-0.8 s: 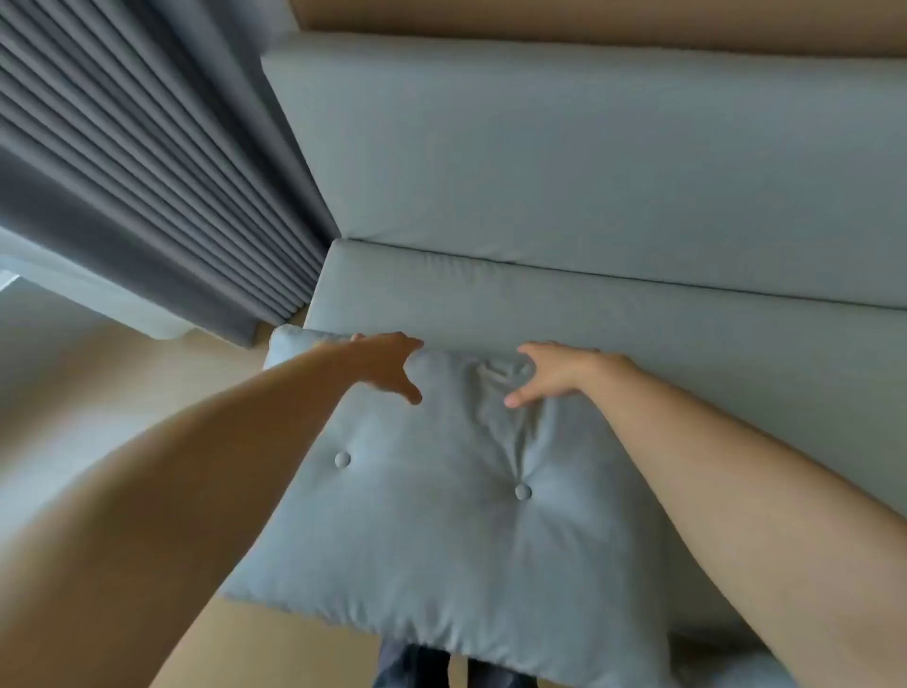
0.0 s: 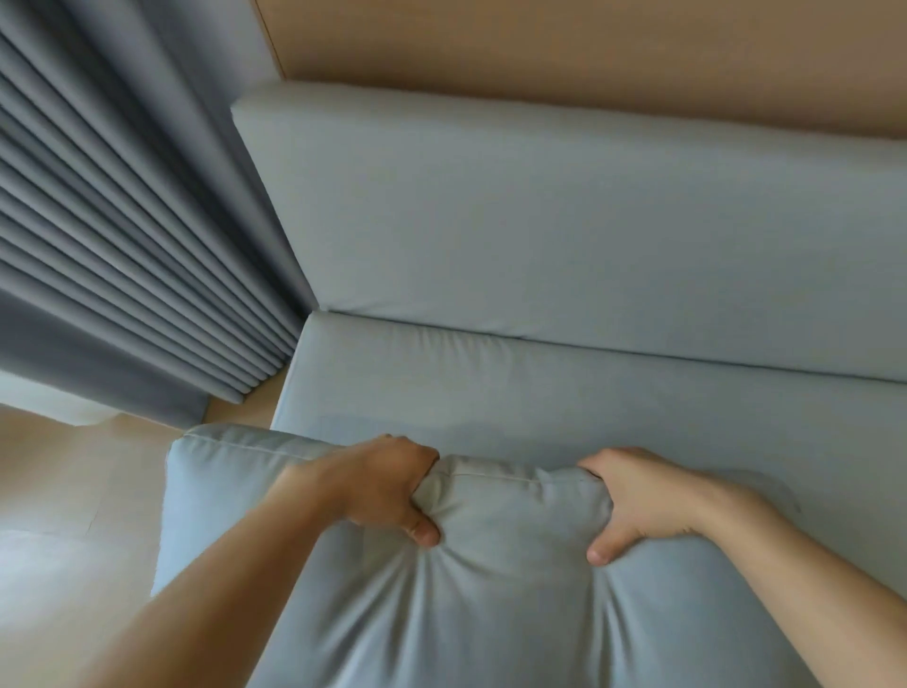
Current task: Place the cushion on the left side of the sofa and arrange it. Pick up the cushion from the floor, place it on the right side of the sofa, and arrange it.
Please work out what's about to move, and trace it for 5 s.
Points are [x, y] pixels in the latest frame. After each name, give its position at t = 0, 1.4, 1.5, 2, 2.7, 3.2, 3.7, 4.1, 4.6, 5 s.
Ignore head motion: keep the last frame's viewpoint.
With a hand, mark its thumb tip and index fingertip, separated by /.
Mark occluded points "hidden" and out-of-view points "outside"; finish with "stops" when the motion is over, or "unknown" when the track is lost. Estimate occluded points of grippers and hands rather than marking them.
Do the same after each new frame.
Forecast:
gray buttoned cushion: [489, 582] [432, 293] stops
left hand: [438, 547]/[431, 488] [512, 283]/[501, 122] [634, 311]/[631, 121] unknown
right hand: [593, 568]/[590, 508] [624, 318]/[724, 150] [690, 343]/[855, 167] unknown

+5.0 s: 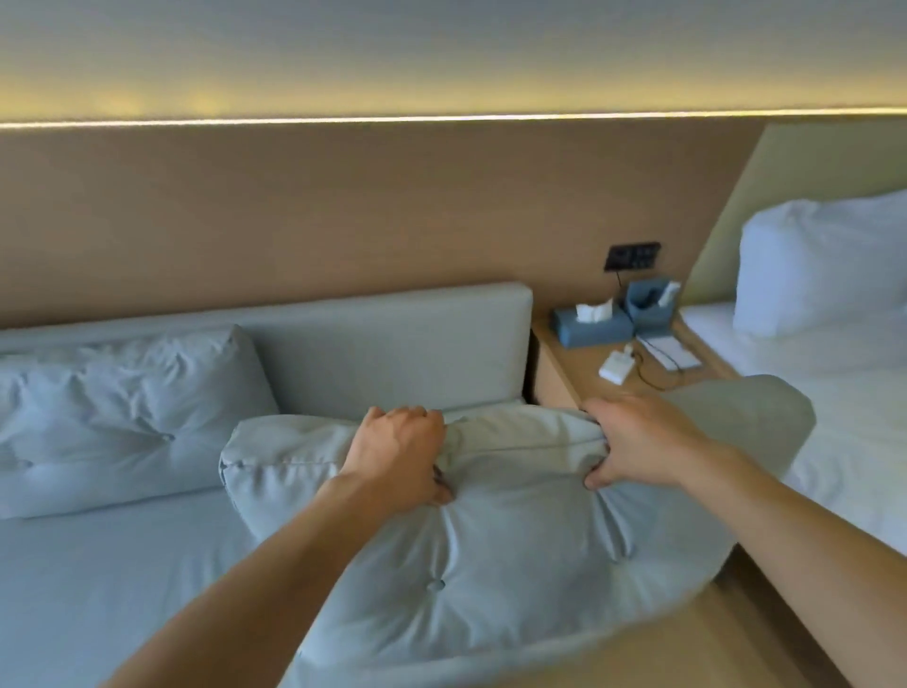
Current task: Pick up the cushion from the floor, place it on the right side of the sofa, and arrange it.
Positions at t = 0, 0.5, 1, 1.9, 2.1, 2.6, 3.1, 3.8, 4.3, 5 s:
gray buttoned cushion: [113, 423] [113, 423] [113, 423] [113, 423] [113, 423] [113, 423] [113, 423] [113, 423] [204, 429] [211, 425]
gray buttoned cushion: [517, 525] [434, 355] [437, 366] [442, 366] [442, 364] [414, 371] [429, 367] [286, 371] stops
left hand: [451, 494]/[431, 443] [385, 342]/[368, 319] [405, 366]/[391, 319] [431, 360]/[418, 304] [428, 357]/[418, 309] [392, 361]/[385, 319] [395, 358]/[377, 304] outside outside outside
right hand: [584, 495]/[597, 445] [466, 329]/[476, 298] [467, 357]/[465, 307] [562, 297]/[577, 318] [548, 298]/[552, 316] [519, 303]/[523, 317] [511, 304]/[535, 299] [66, 380]/[85, 322] [46, 403]/[50, 342] [82, 392]/[76, 344]

